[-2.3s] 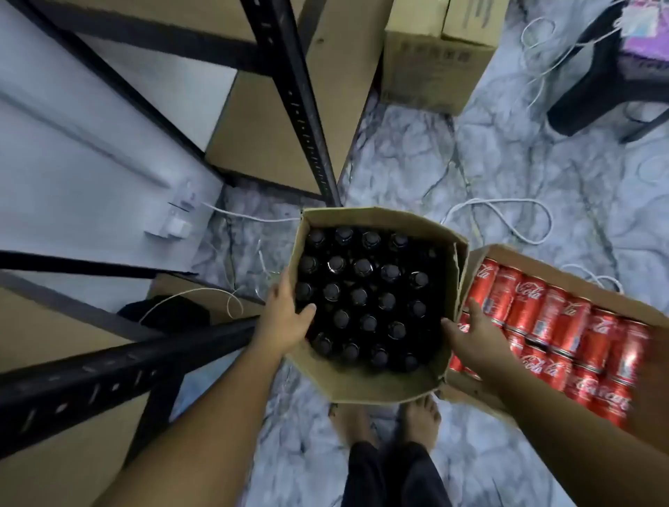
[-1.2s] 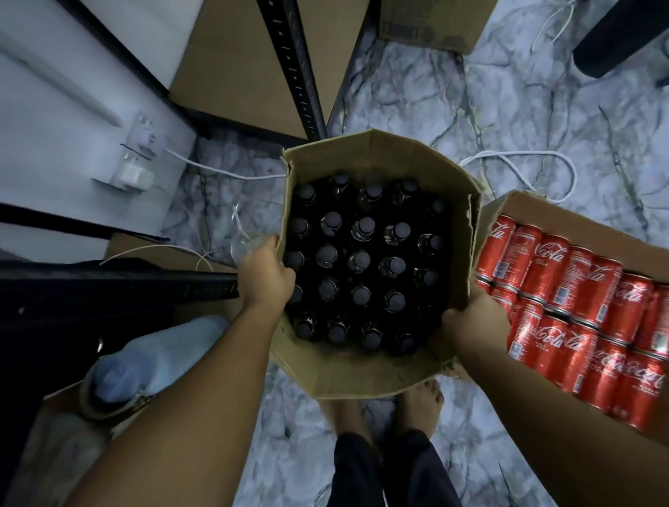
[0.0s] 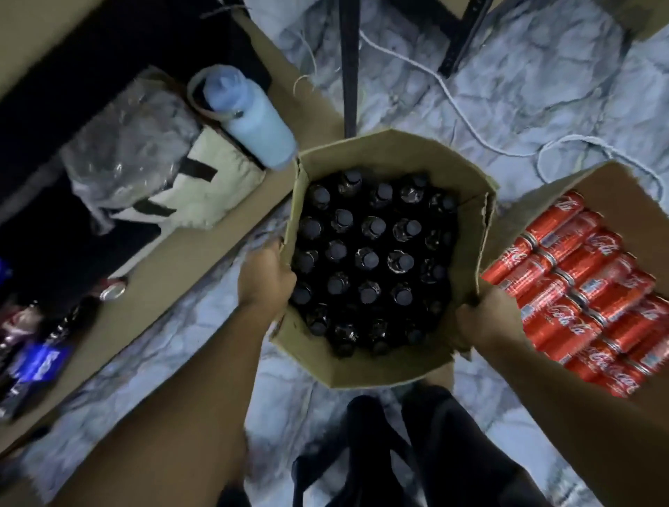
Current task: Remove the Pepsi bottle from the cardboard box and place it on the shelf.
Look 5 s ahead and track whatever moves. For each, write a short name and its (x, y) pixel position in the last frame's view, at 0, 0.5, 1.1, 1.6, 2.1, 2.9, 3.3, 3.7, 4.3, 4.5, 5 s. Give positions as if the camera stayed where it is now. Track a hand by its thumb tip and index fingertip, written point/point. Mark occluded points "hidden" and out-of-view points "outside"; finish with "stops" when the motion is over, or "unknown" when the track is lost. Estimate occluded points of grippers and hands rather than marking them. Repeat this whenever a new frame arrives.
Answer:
open cardboard box of bottles: (380, 259) (301, 323) (172, 390) (149, 413) (156, 418) stops
small Pepsi bottle: (345, 339) (312, 401) (207, 462) (181, 486) (214, 458) (170, 478) outside hidden hidden hidden hidden
small Pepsi bottle: (378, 337) (344, 388) (233, 439) (205, 464) (242, 441) (211, 442) outside hidden hidden hidden hidden
small Pepsi bottle: (318, 322) (276, 401) (164, 479) (137, 502) stops
small Pepsi bottle: (414, 333) (373, 367) (252, 410) stops
small Pepsi bottle: (301, 295) (255, 378) (151, 458) (130, 475) (130, 475) (130, 475) (130, 475) hidden hidden hidden hidden
small Pepsi bottle: (338, 284) (281, 359) (169, 431) (173, 431) (173, 431) (173, 431) (173, 431) hidden hidden hidden hidden
small Pepsi bottle: (369, 293) (279, 373) (119, 474) outside stops
small Pepsi bottle: (402, 296) (328, 348) (187, 418) (146, 460) stops
small Pepsi bottle: (434, 272) (350, 307) (206, 370) (192, 380) stops
small Pepsi bottle: (433, 306) (358, 345) (208, 405) (165, 444) (165, 444) (165, 444) (165, 444) hidden hidden hidden hidden
left hand: (280, 271)/(280, 255) (207, 377)/(208, 369) (91, 465)/(99, 458) (97, 492)/(81, 467) (236, 459)/(226, 433) (209, 450)/(204, 438) outside unknown
right hand: (470, 314)/(461, 303) (393, 326)/(395, 315) (271, 346)/(262, 347) (226, 402)/(207, 367) (255, 442)/(244, 421) (234, 432)/(228, 412) outside unknown

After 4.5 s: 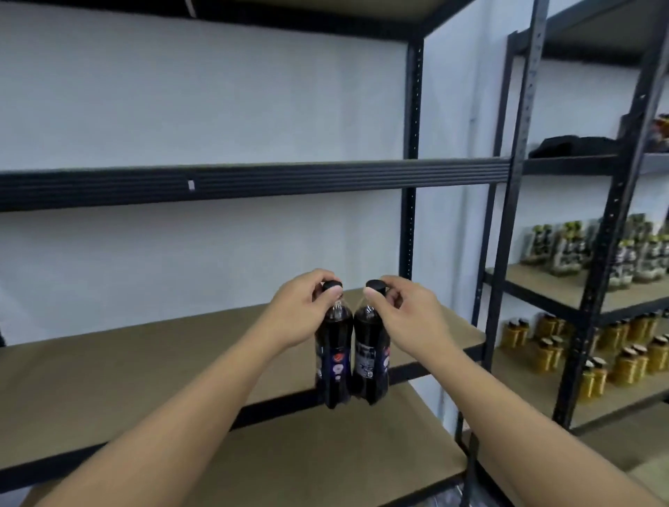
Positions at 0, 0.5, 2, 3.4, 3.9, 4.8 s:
small Pepsi bottle: (333, 347) (334, 311) (369, 270) (370, 262) stops
small Pepsi bottle: (371, 344) (363, 312) (390, 268) stops
left hand: (338, 289)/(342, 287) (337, 265)/(341, 267) (374, 300)/(367, 291) (312, 480)/(314, 439) outside outside
right hand: (368, 289)/(372, 289) (357, 262)/(360, 266) (391, 291)/(392, 283) (333, 472)/(337, 446) outside outside

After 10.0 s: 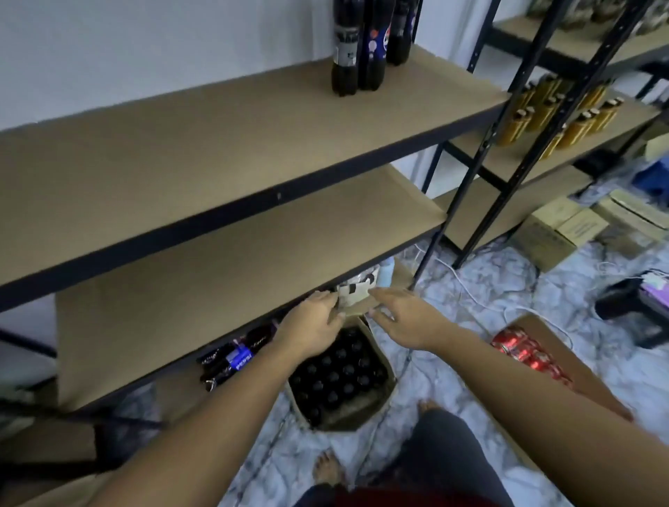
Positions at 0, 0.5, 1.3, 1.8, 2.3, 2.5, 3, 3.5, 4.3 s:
small Pepsi bottle: hidden (317, 392) (313, 411) (322, 397) (368, 343) (390, 298) (422, 111) (440, 38) (443, 27)
small Pepsi bottle: hidden (334, 378) (330, 398) (338, 381) (397, 307) (433, 264) (467, 114) (470, 43) (473, 24)
left hand: (342, 313)/(336, 296) (350, 397)/(339, 388) (324, 417)/(314, 405) (334, 403)/(325, 388) (373, 334)/(371, 322) (397, 271)/(396, 260) (447, 43)/(449, 33) outside outside
right hand: (374, 309)/(372, 288) (375, 386)/(371, 373) (335, 400)/(327, 391) (339, 386)/(335, 375) (402, 295)/(391, 285) (442, 231)/(430, 223) (497, 21)/(491, 33) outside outside

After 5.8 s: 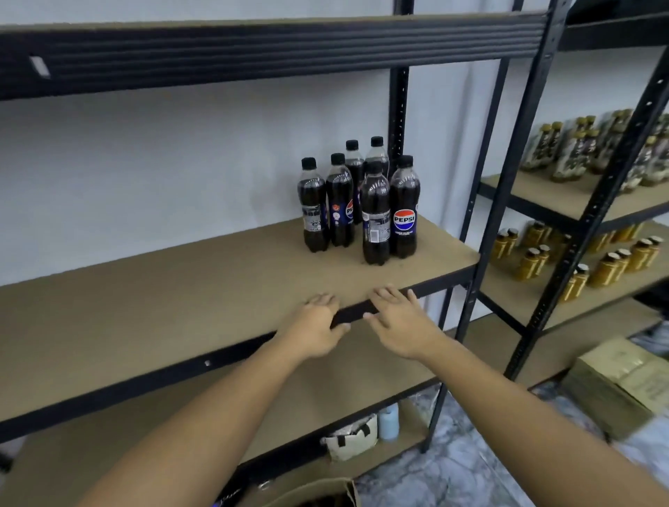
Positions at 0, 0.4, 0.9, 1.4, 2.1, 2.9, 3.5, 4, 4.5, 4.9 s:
small Pepsi bottle: outside outside outside outside outside (193, 419) (215, 275) (234, 239) (243, 239) (253, 216)
small Pepsi bottle: outside outside outside outside outside (256, 408) (263, 265) (269, 232) (278, 231) (282, 210)
left hand: (347, 320)/(336, 292) (291, 497)/(290, 459) outside outside outside (198, 374)/(203, 355) (200, 214)/(207, 207) (216, 183)/(232, 170) (253, 268)/(239, 246) (264, 239)/(251, 238)
right hand: (368, 312)/(369, 295) (313, 478)/(318, 448) outside outside outside (240, 357)/(255, 346) (238, 203)/(250, 199) (251, 179)/(250, 181) (282, 262)/(276, 237) (280, 241)/(284, 224)

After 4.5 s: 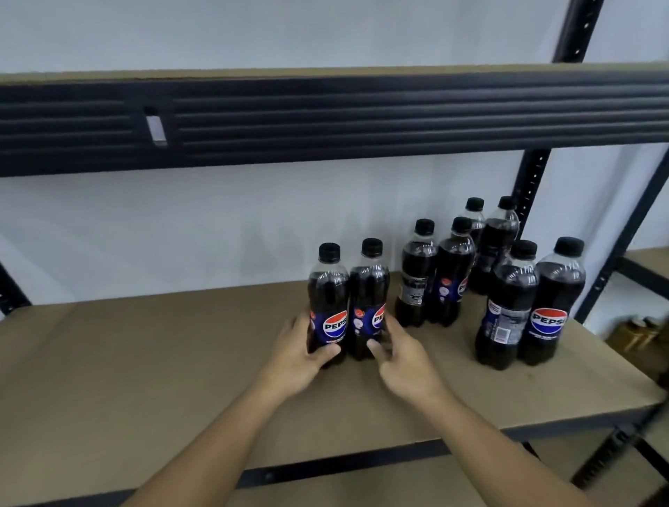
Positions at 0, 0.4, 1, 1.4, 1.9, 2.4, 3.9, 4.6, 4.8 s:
small Pepsi bottle: (328, 304) (339, 273) (336, 261) (344, 259) stops
small Pepsi bottle: (368, 299) (373, 270) (368, 261) (374, 258) stops
left hand: (337, 347)/(323, 313) (350, 305)/(334, 298) (341, 308)/(334, 293) (331, 352)/(321, 333) (285, 485)/(294, 433) outside outside outside outside
right hand: (373, 346)/(369, 312) (370, 311)/(375, 290) (361, 317)/(382, 285) (356, 363)/(357, 334) (317, 500)/(327, 450) outside outside outside outside

